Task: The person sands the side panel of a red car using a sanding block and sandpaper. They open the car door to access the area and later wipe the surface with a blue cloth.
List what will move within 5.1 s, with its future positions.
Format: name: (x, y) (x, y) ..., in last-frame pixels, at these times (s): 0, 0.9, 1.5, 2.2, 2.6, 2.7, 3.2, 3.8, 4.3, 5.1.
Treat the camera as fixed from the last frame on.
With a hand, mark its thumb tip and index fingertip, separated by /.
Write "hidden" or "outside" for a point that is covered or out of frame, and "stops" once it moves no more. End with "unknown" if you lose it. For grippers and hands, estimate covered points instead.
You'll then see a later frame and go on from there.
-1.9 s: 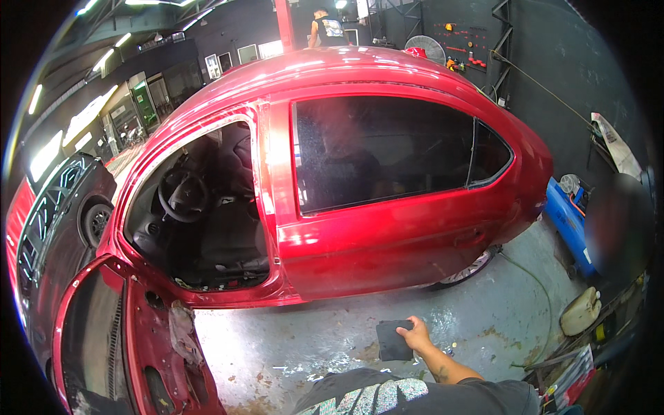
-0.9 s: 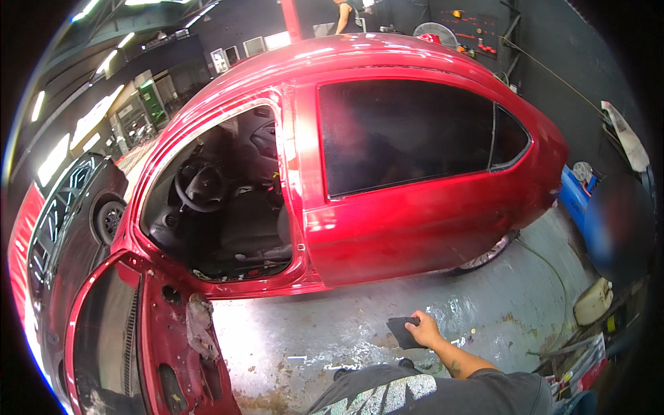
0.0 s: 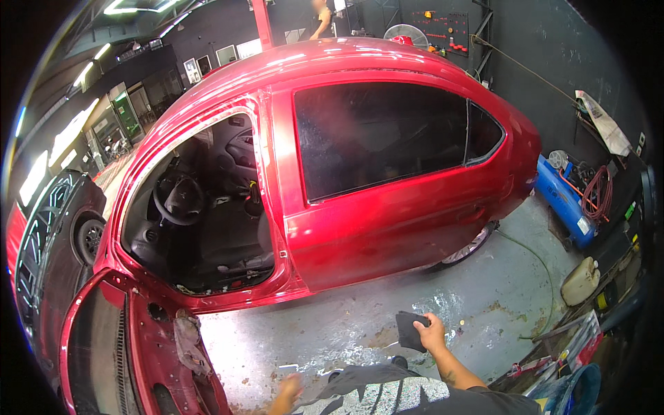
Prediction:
dark sandpaper sheet with yellow back: (412, 331) (363, 325) (358, 326) (357, 336) (358, 344) (363, 343) (384, 335) (384, 326) (362, 324) (361, 319)
dark sandpaper sheet: (412, 331) (363, 325) (358, 326) (357, 338) (359, 346) (364, 345) (382, 338) (385, 327) (363, 327) (385, 330)
left hand: (304, 372)/(303, 372) (363, 331)/(369, 331) (370, 341)/(368, 335) (363, 346)/(366, 340) (360, 352)/(368, 347) (362, 351)/(370, 345) (383, 343)/(386, 342) (381, 341)/(381, 336) (374, 345)/(374, 332) (365, 328)/(382, 336)
right hand: (415, 324)/(421, 321) (374, 315)/(377, 301) (371, 321)/(374, 302) (375, 334)/(375, 325) (381, 339)/(378, 330) (384, 338)/(382, 331) (404, 333)/(407, 326) (403, 317)/(402, 314) (371, 331)/(376, 327) (398, 318)/(389, 312)

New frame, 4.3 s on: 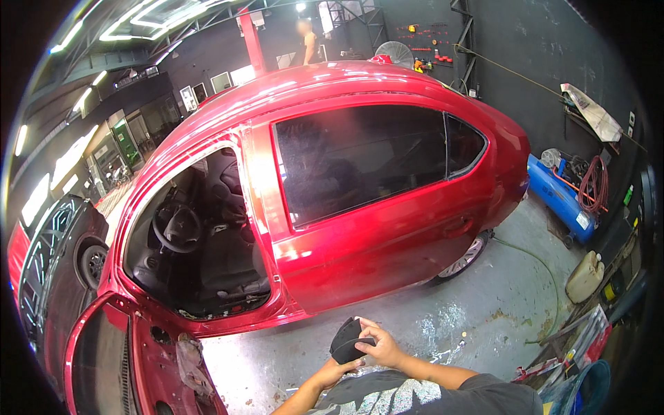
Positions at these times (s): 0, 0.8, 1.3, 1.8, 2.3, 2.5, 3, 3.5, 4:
dark sandpaper sheet with yellow back: (348, 341) (347, 337) (365, 351) (364, 350) (315, 331) (315, 333) (361, 332) (417, 356) (398, 352)
dark sandpaper sheet: (349, 344) (369, 346) (373, 348) (370, 348) (426, 329) (444, 321) (462, 385) hidden hidden
left hand: (360, 361)/(361, 349) (351, 345)/(369, 353) (365, 355)/(371, 351) (359, 352)/(352, 347) (308, 337)/(311, 338) (305, 334)/(311, 334) (352, 332)/(358, 330) (409, 356)/(405, 361) (393, 358)/(391, 357)
right hand: (356, 347)/(360, 343) (380, 334)/(372, 329) (377, 339)/(371, 337) (374, 340)/(371, 340) (433, 331)/(460, 305) (452, 326)/(485, 302) (483, 375)/(487, 373) outside outside

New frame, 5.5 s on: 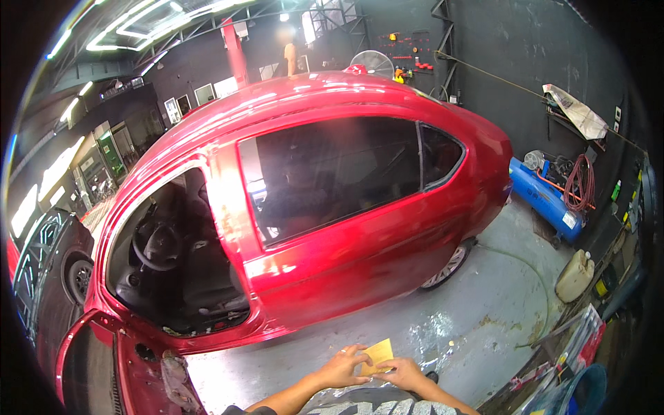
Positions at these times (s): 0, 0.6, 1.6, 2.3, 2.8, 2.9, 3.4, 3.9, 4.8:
dark sandpaper sheet with yellow back: (377, 357) (492, 286) (511, 205) (509, 199) (509, 206) (508, 209) (506, 190) (506, 187) (501, 203)
left hand: (369, 380)/(371, 361) (496, 300)/(491, 264) (509, 202)/(506, 198) (505, 199)/(502, 201) (507, 202)/(502, 204) (505, 204)/(501, 206) (501, 187)/(498, 189) (501, 183)/(498, 184) (496, 201)/(494, 202)
right hand: (374, 378)/(379, 367) (489, 303)/(490, 291) (510, 205)/(510, 204) (509, 191)/(504, 191) (507, 202)/(502, 202) (506, 204)/(501, 203) (503, 180)/(501, 182) (501, 177)/(499, 178) (499, 196)/(498, 197)

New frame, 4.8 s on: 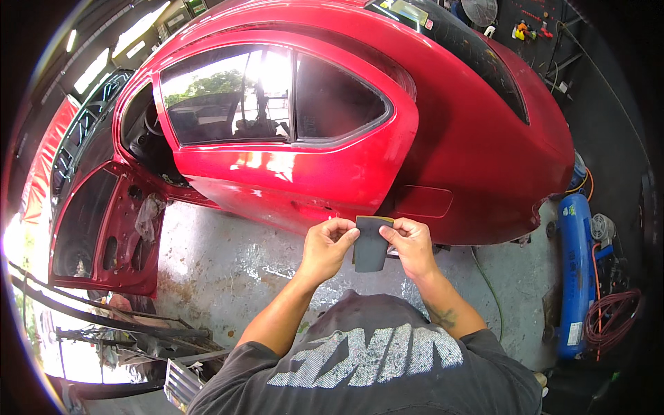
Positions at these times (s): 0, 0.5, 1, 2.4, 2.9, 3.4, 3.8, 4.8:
dark sandpaper sheet with yellow back: (371, 244) (360, 262) (351, 256) (250, 278) (235, 264) (232, 235) (245, 209) (288, 338)
red rear car door: (282, 154) (282, 154) (282, 154) (265, 144) (251, 143) (250, 142) (210, 218) (210, 218)
left hand: (356, 232)/(356, 230) (345, 251)/(344, 249) (337, 248)/(335, 246) (244, 269)/(248, 266) (232, 253)/(236, 246) (238, 229)/(238, 225) (253, 211)/(255, 207) (286, 339)/(300, 340)
right hand: (381, 230)/(382, 231) (375, 238)/(375, 240) (359, 258)/(358, 264) (370, 159)/(374, 121) (362, 152)/(374, 121) (354, 173)/(369, 140) (340, 174)/(359, 147) outside

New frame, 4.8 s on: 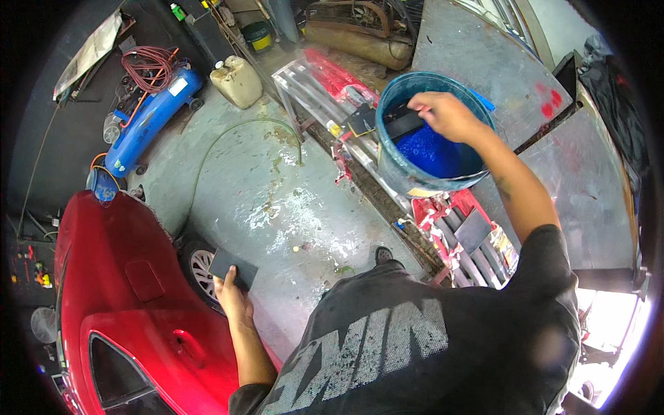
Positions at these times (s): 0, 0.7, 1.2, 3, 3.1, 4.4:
dark sandpaper sheet with yellow back: (233, 270) (392, 121) (415, 107) (449, 89) (450, 90) (318, 340)
black sanding block: (405, 123) (424, 114) (428, 117) (451, 91) (451, 91) (320, 338)
blue cloth: (430, 151) (430, 151) (430, 151) (447, 152) (450, 148) (298, 324)
left hand: (232, 270)/(226, 261) (386, 132)/(382, 122) (402, 120)/(402, 106) (436, 153)/(429, 139) (440, 146)/(433, 135) (269, 322)/(284, 295)
right hand: (423, 115)/(414, 103) (429, 127)/(423, 98) (433, 130)/(428, 102) (445, 96)/(452, 82) (445, 95)/(452, 82) (331, 350)/(305, 333)

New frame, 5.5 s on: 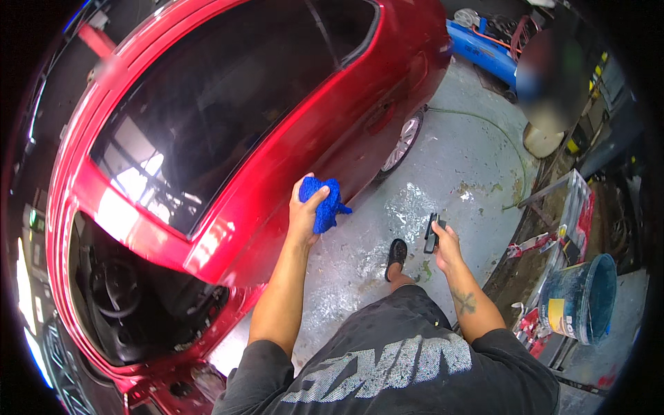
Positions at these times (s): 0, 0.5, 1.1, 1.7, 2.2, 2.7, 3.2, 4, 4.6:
dark sandpaper sheet with yellow back: (433, 233) (390, 95) (359, 84) (354, 98) (371, 88) (396, 70) (399, 58) (390, 54) (387, 75)
black sanding block: (435, 233) (391, 96) (359, 85) (354, 98) (371, 88) (396, 71) (400, 58) (390, 55) (387, 76)
blue cloth: (323, 202) (371, 48) (349, 41) stops
left hand: (328, 189)/(315, 175) (367, 63)/(386, 46) (347, 57)/(366, 43) (346, 56)/(365, 43) (348, 57)/(368, 45) (353, 58)/(372, 47) stops
right hand: (433, 221)/(433, 223) (383, 98)/(394, 95) (354, 86)/(372, 77) (352, 97)/(369, 88) (365, 88)/(381, 82) (386, 75)/(400, 71) (391, 61)/(404, 57) (383, 58)/(396, 53) (381, 77)/(396, 71)

